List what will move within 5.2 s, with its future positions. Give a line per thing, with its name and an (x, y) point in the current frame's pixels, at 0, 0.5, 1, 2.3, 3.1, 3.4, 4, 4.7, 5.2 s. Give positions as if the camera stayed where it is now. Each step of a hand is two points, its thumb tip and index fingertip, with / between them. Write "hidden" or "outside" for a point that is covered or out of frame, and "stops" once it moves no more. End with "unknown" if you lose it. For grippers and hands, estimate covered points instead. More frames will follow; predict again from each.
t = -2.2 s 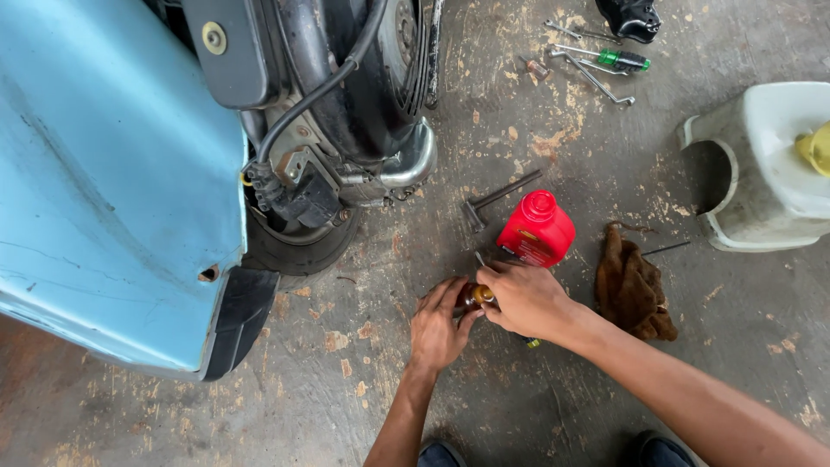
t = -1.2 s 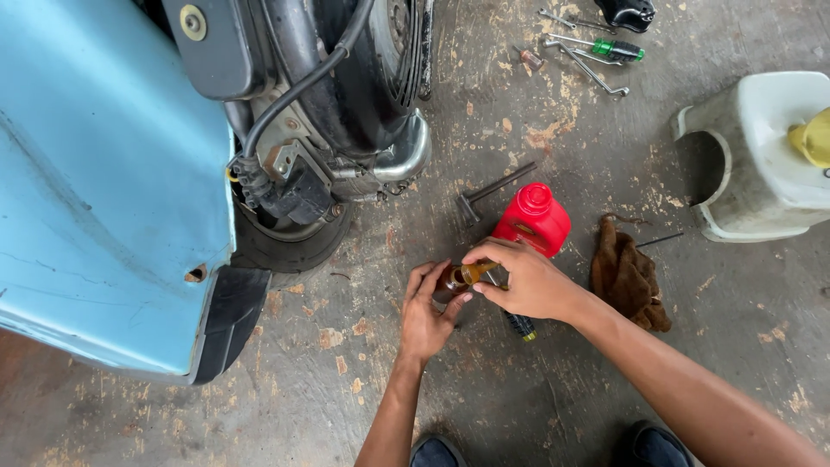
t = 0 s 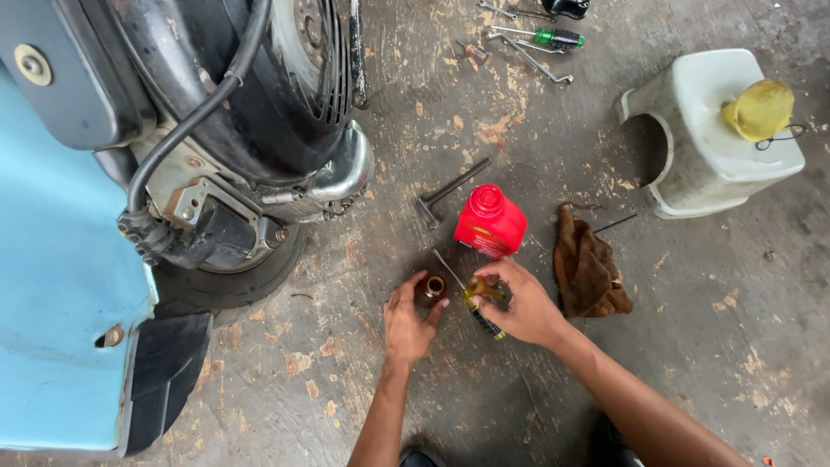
brown glass bottle: (429, 292) (496, 309) (536, 302) (527, 299) (534, 299) (573, 303) (507, 329) (483, 328) (433, 314)
small amber bottle: (489, 289) (597, 277) (608, 295) (599, 259) stops
yellow plastic funnel: (759, 110) (759, 110) (759, 110) (759, 110) (759, 110) (759, 110) (581, 220) (731, 345) (507, 333)
left hand: (445, 304)/(424, 274) (518, 323)/(499, 289) (557, 321)/(540, 284) (540, 318)/(530, 281) (548, 319)/(538, 281) (587, 321)/(578, 279) (526, 346)/(505, 313) (495, 355)/(487, 310) (457, 321)/(437, 295)
right hand: (477, 305)/(477, 276) (579, 281)/(599, 264) (589, 306)/(610, 280) (608, 274)/(600, 249) (646, 231)/(638, 202) (633, 218)/(648, 213) (538, 255)/(546, 255) (590, 314)/(595, 322) (489, 325)/(496, 317)

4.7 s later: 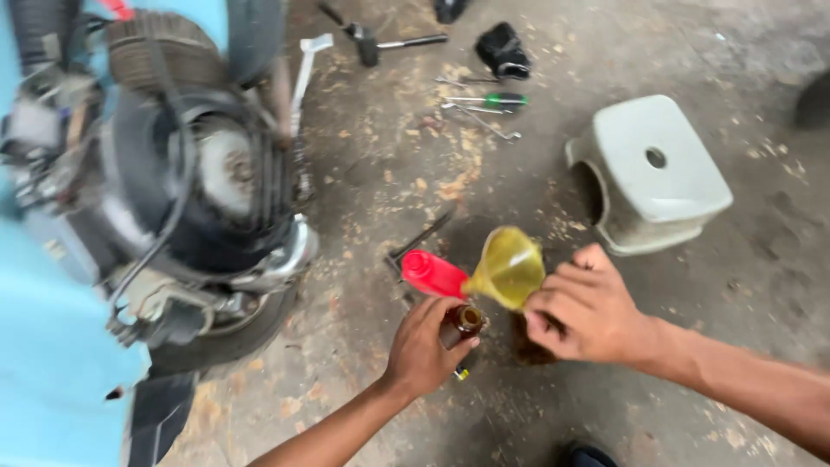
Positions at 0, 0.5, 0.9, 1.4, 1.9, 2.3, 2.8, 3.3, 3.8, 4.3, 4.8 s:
brown glass bottle: (460, 324) (422, 317) hidden hidden hidden (409, 315) stops
yellow plastic funnel: (507, 269) (435, 289) (417, 284) (422, 288) (418, 293) (418, 293) (418, 293) (414, 293) stops
red plastic oil bottle: (434, 275) (434, 275) (434, 275) (475, 244) (476, 243) (473, 244) (469, 240) stops
left hand: (470, 346)/(462, 307) (443, 322)/(424, 300) (421, 313)/(402, 292) (432, 311)/(415, 292) (386, 306)/(382, 289) (378, 277)/(378, 277) (396, 271)/(391, 268) (397, 287)/(392, 282) (395, 285)/(391, 282) (390, 279)/(386, 277) (390, 279)/(387, 277)
right hand: (534, 301)/(536, 307) (457, 315)/(464, 310) (491, 269)/(497, 216) (477, 272)/(486, 234) (489, 256)/(476, 220) (496, 248)/(463, 231) (471, 243)/(451, 243) (458, 243)/(448, 240) stops

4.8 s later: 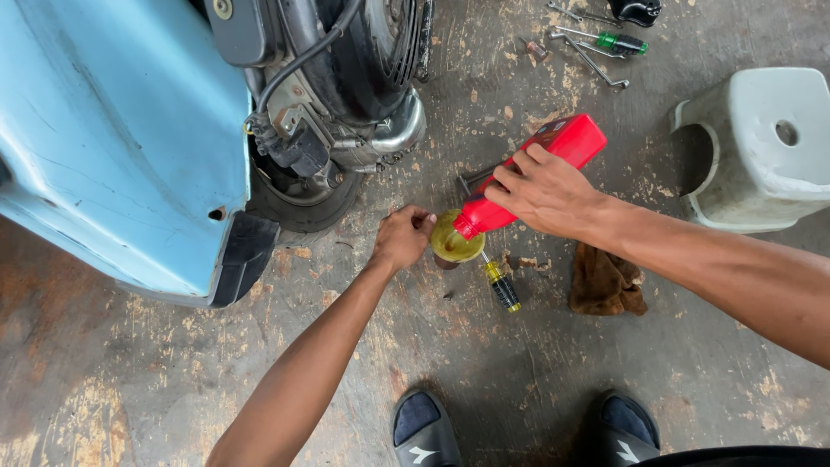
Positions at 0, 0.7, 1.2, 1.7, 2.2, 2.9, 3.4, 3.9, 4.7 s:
red plastic oil bottle: (533, 174) (534, 175) (532, 175) (528, 175) (530, 176) (533, 174) (532, 182) stops
left hand: (434, 223)/(429, 222) (433, 222)/(429, 221) (433, 228)/(430, 224) (436, 229)/(433, 225) (436, 227)/(433, 225) (433, 214)/(427, 211) (491, 242)/(479, 208) (497, 236)/(480, 213) (480, 210)/(487, 192)
right hand: (513, 187)/(506, 186) (515, 190)/(509, 190) (512, 189)/(507, 189) (511, 194)/(504, 193) (514, 195)/(504, 194) (513, 196)/(505, 192) (518, 197)/(504, 192) (549, 195)/(526, 167) (562, 182)/(537, 165)

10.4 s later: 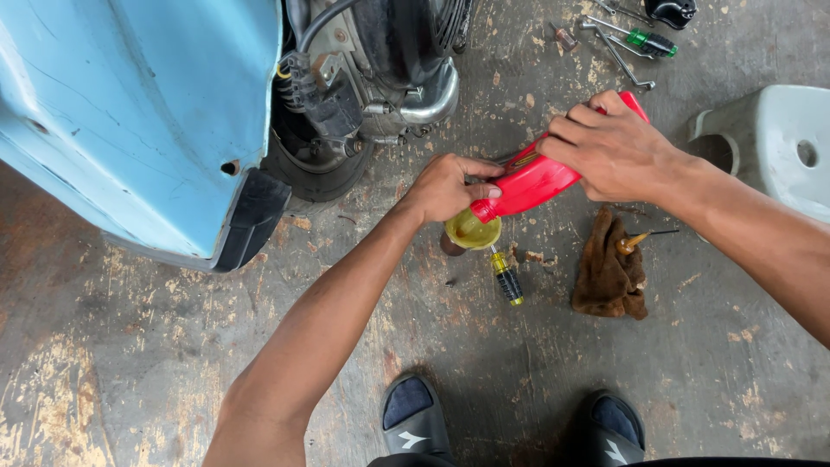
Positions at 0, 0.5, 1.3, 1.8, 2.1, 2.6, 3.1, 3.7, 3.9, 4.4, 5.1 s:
right hand: (585, 177)/(559, 149) (586, 175)/(558, 150) (585, 174)/(559, 150) (591, 161)/(553, 146) (593, 161)/(554, 146) (594, 166)/(556, 148) (593, 166)/(556, 148) (589, 163)/(558, 151) (590, 166)/(559, 149) (592, 169)/(557, 150) (594, 173)/(559, 152)

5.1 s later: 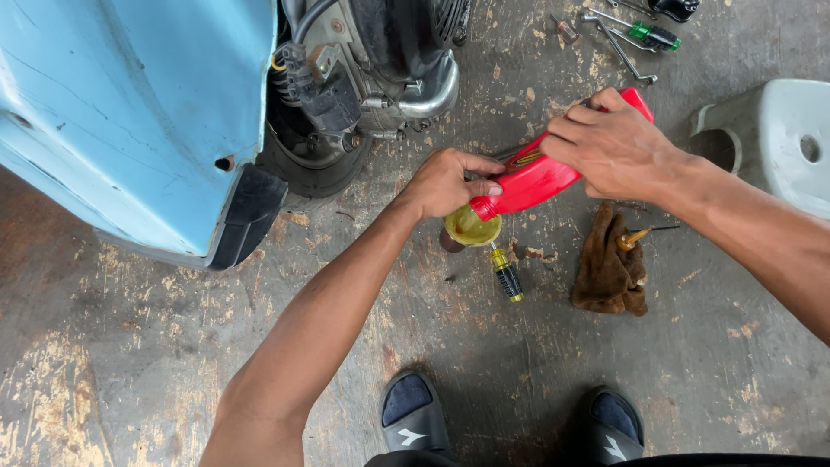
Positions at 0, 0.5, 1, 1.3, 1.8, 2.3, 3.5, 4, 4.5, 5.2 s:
right hand: (595, 167)/(560, 146) (593, 162)/(558, 143) (595, 166)/(556, 143) (596, 165)/(558, 147) (596, 167)/(560, 148) (596, 172)/(560, 147) (595, 169)/(559, 149) (584, 176)/(562, 150) (587, 174)/(561, 150) (584, 181)/(573, 149)

